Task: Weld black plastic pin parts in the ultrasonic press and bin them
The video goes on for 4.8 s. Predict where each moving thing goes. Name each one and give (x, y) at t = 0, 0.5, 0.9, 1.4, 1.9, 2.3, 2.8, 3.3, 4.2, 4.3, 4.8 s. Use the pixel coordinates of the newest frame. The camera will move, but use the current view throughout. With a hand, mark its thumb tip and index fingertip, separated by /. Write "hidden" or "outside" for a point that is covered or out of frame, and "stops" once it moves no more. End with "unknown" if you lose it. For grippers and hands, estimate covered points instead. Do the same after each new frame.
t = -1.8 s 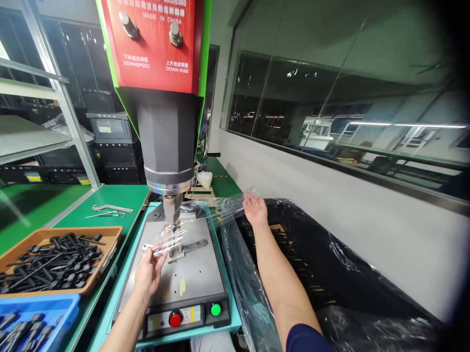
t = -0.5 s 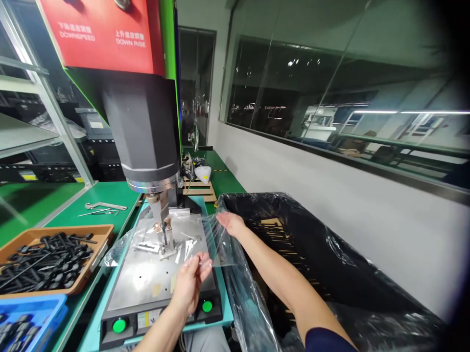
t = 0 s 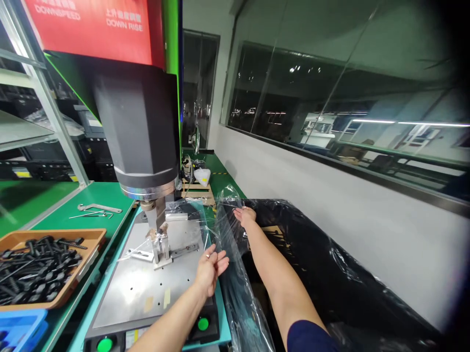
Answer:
clear plastic film strip: (198, 227) (197, 234) (190, 237) (170, 242) (174, 226) (178, 223) (170, 228) (153, 242) stops
black plastic pin with cap: (162, 244) (162, 244) (162, 244) (162, 244) (162, 244) (162, 244) (162, 244) (162, 244) (156, 248) (156, 248) (135, 317)
left hand: (217, 252)/(214, 246) (215, 272)/(212, 267) (114, 273)/(120, 270) (115, 240)/(132, 244) (133, 241)/(135, 223) (139, 244)/(143, 219) (141, 239)/(141, 221) (103, 283)/(103, 278) outside/(138, 351) outside outside/(123, 327)
right hand: (243, 203)/(240, 204) (240, 205)/(241, 207) (221, 213)/(222, 204) (204, 231)/(206, 224) (217, 222)/(219, 215) (224, 213)/(226, 207) (217, 216)/(214, 217) (197, 266)/(195, 261) (157, 236)/(157, 227) (155, 235)/(155, 228) (141, 300)/(142, 288)

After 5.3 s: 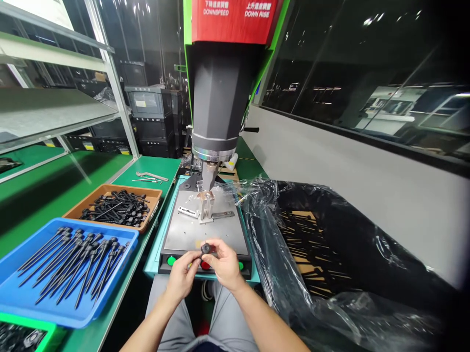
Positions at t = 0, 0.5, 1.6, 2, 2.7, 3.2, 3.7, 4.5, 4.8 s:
round black plastic cap: hidden hidden hidden hidden hidden (164, 257) (200, 262) (201, 270) (203, 273)
black plastic pin: hidden hidden hidden hidden hidden (294, 230) (225, 257) (225, 268) (223, 269)
left hand: (200, 260)/(205, 256) (202, 275)/(204, 281) (47, 292)/(45, 286) unknown

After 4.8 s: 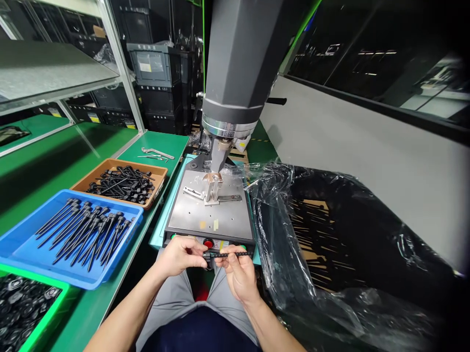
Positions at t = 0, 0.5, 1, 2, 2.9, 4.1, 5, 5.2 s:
round black plastic cap: (206, 255) (207, 251) (209, 237) (212, 187) (213, 176) stops
black plastic pin: (228, 254) (228, 253) (217, 255) (208, 196) (209, 189) stops
left hand: (208, 266)/(207, 253) (210, 256)/(211, 246) (207, 239)/(209, 235) unknown
right hand: (231, 254)/(228, 252) (230, 251)/(227, 249) (231, 244)/(219, 236) (211, 191)/(209, 186) (211, 178)/(213, 175) (228, 176)/(232, 180) (234, 182)/(231, 186) (236, 189)/(233, 193)

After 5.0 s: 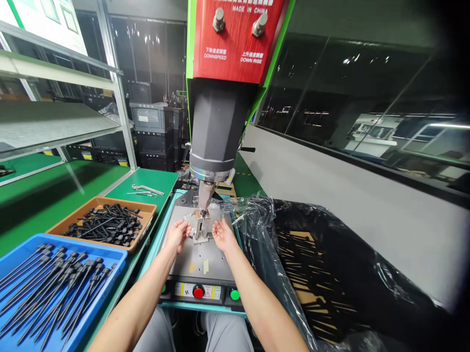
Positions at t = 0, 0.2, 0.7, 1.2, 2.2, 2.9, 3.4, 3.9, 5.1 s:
round black plastic cap: (203, 213) (203, 213) (203, 213) hidden hidden (203, 216) (203, 212) (203, 247) (175, 230)
black plastic pin: (201, 227) (201, 227) (201, 227) (201, 227) (201, 227) (201, 227) (202, 225) (204, 253) (168, 245)
left hand: (188, 222)/(185, 221) (180, 225)/(178, 226) (161, 281)/(155, 262) (160, 283)/(154, 261) (181, 231)/(180, 230) (192, 211)/(189, 210) (192, 211)/(190, 210) (188, 226)/(185, 226) (159, 263)/(160, 267)
right hand: (222, 218)/(219, 222) (224, 225)/(221, 229) (238, 291)/(245, 273) (238, 294)/(245, 274) (242, 284)/(245, 272) (204, 225)/(204, 213) (204, 213)/(202, 210) (201, 254)/(203, 243) (200, 254)/(201, 247)

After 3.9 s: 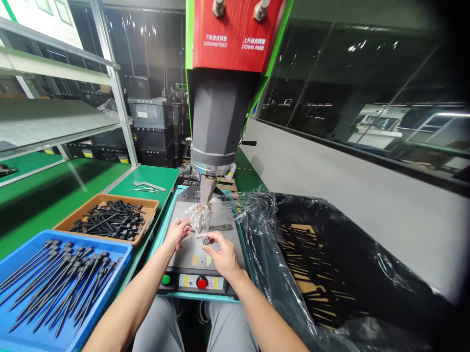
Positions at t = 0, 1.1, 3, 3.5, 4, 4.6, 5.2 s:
round black plastic cap: (206, 241) (178, 224) hidden hidden hidden hidden hidden
black plastic pin: (207, 245) (171, 239) hidden hidden hidden hidden hidden
round black plastic cap: hidden hidden hidden outside (167, 266) (198, 289) (201, 289)
left hand: (190, 220)/(187, 220) (163, 256)/(164, 260) outside outside (165, 270)/(164, 267) (195, 294)/(192, 290) (198, 294)/(197, 290)

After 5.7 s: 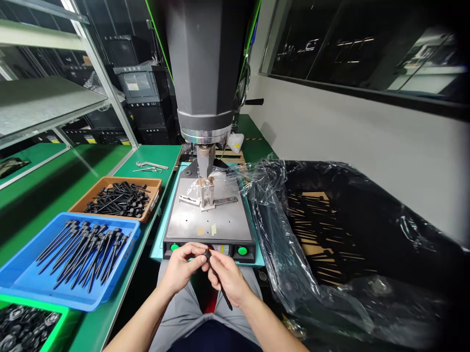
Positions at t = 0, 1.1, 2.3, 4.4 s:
round black plastic cap: (206, 254) (198, 203) (205, 181) (206, 182)
black plastic pin: (220, 285) (202, 225) (204, 196) (206, 196)
left hand: (207, 258)/(206, 257) (192, 189)/(192, 186) (192, 183)/(191, 178) (201, 189)/(195, 181)
right hand: (209, 256)/(204, 262) (193, 209)/(196, 195) (202, 184)/(203, 180) (228, 183)/(228, 184)

